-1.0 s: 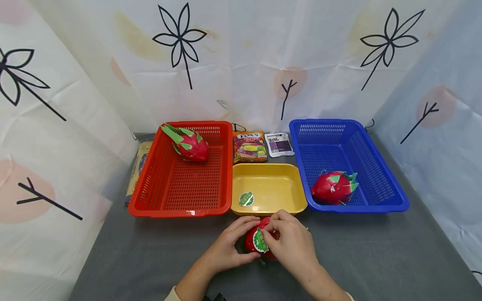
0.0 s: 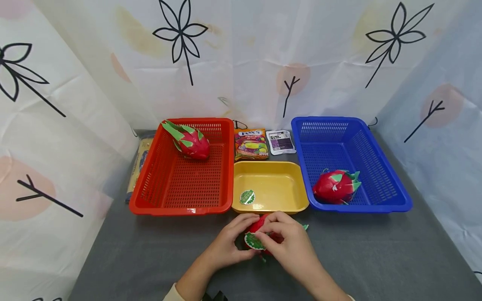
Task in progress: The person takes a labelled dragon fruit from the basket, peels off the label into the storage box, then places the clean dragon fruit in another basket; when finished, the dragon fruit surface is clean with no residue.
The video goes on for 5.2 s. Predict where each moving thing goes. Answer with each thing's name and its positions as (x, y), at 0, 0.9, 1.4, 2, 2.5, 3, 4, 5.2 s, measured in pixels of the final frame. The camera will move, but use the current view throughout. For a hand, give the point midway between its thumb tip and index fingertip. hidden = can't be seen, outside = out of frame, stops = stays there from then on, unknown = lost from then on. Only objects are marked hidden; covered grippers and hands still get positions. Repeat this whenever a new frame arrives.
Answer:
red dragon fruit with green leaves: (261, 234) (266, 235) (267, 235) (268, 235) (268, 236) (268, 236) (268, 235) (285, 229)
round green label sticker: (255, 241) (252, 168) (244, 165) (242, 179) stops
left hand: (258, 236) (259, 236) (259, 236) (259, 236) (260, 238) (259, 237) (259, 239) (265, 222)
right hand: (255, 236) (258, 164) (248, 164) (246, 177) (247, 178) (250, 177) (343, 152) (401, 177)

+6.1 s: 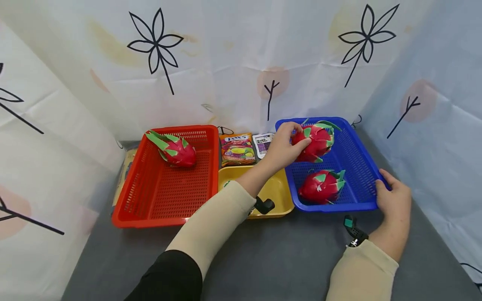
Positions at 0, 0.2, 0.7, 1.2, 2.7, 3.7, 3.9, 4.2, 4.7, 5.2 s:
red dragon fruit with green leaves: (313, 143) (317, 147) (313, 156) (304, 157) stops
left hand: (306, 137) (313, 141) (308, 152) (307, 140) (148, 182) (115, 203) stops
right hand: (384, 174) (384, 175) (384, 174) (384, 174) (384, 174) (378, 165) (352, 155) (301, 148) (223, 137) (178, 136)

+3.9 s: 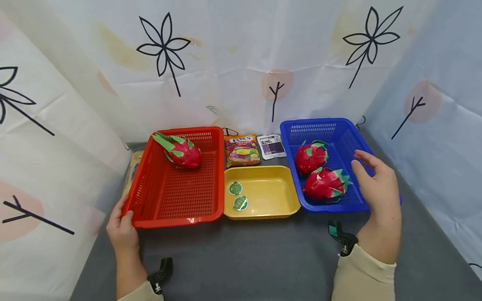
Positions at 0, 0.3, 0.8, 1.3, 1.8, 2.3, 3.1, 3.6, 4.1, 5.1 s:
pink dragon fruit with long green leaves: (184, 154) (184, 154) (184, 154) (184, 154) (183, 155) (183, 161) (180, 163) (218, 178) (265, 224) (275, 260)
right hand: (358, 155) (308, 148) (230, 137) (185, 137) (185, 144) (179, 155) (176, 148) (223, 158) (280, 207) (277, 247)

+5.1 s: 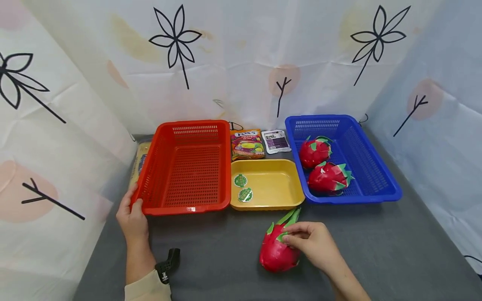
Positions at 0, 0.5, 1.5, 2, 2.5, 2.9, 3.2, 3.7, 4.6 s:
pink dragon fruit with long green leaves: (279, 248) (275, 244) (269, 238) (267, 233) (265, 235) (265, 234) (265, 235) (265, 236) (270, 236)
round green label sticker: hidden (286, 261) (277, 250) (272, 244) (269, 242) (268, 242) (267, 244) (267, 246) (269, 206)
left hand: (133, 191) (126, 192) (265, 241) (263, 237) (261, 234) stops
right hand: (283, 236) (274, 225) (266, 209) (277, 209) (267, 238) (266, 238) (265, 242) (266, 242) (273, 198)

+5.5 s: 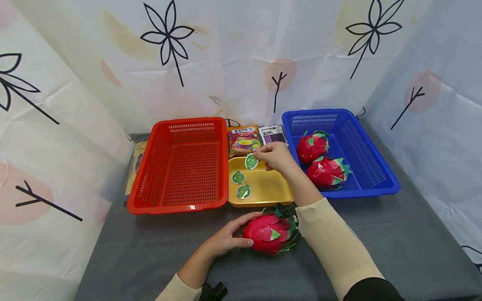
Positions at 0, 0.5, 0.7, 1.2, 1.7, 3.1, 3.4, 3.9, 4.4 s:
pink dragon fruit with long green leaves: (269, 233) (269, 233) (268, 234) (268, 233) (268, 237) (268, 239) (269, 242) (269, 244) (269, 246)
round green label sticker: (252, 161) (252, 170) (254, 176) stops
left hand: (258, 228) (258, 228) (258, 229) (258, 228) (259, 232) (258, 233) (260, 237) stops
right hand: (253, 156) (256, 170) (259, 176) (261, 178) (256, 173) (385, 161) (386, 165) stops

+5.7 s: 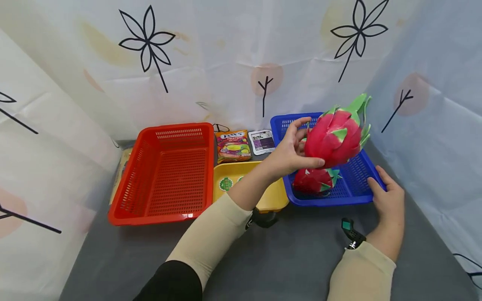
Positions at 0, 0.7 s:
left hand: (317, 138) (329, 142)

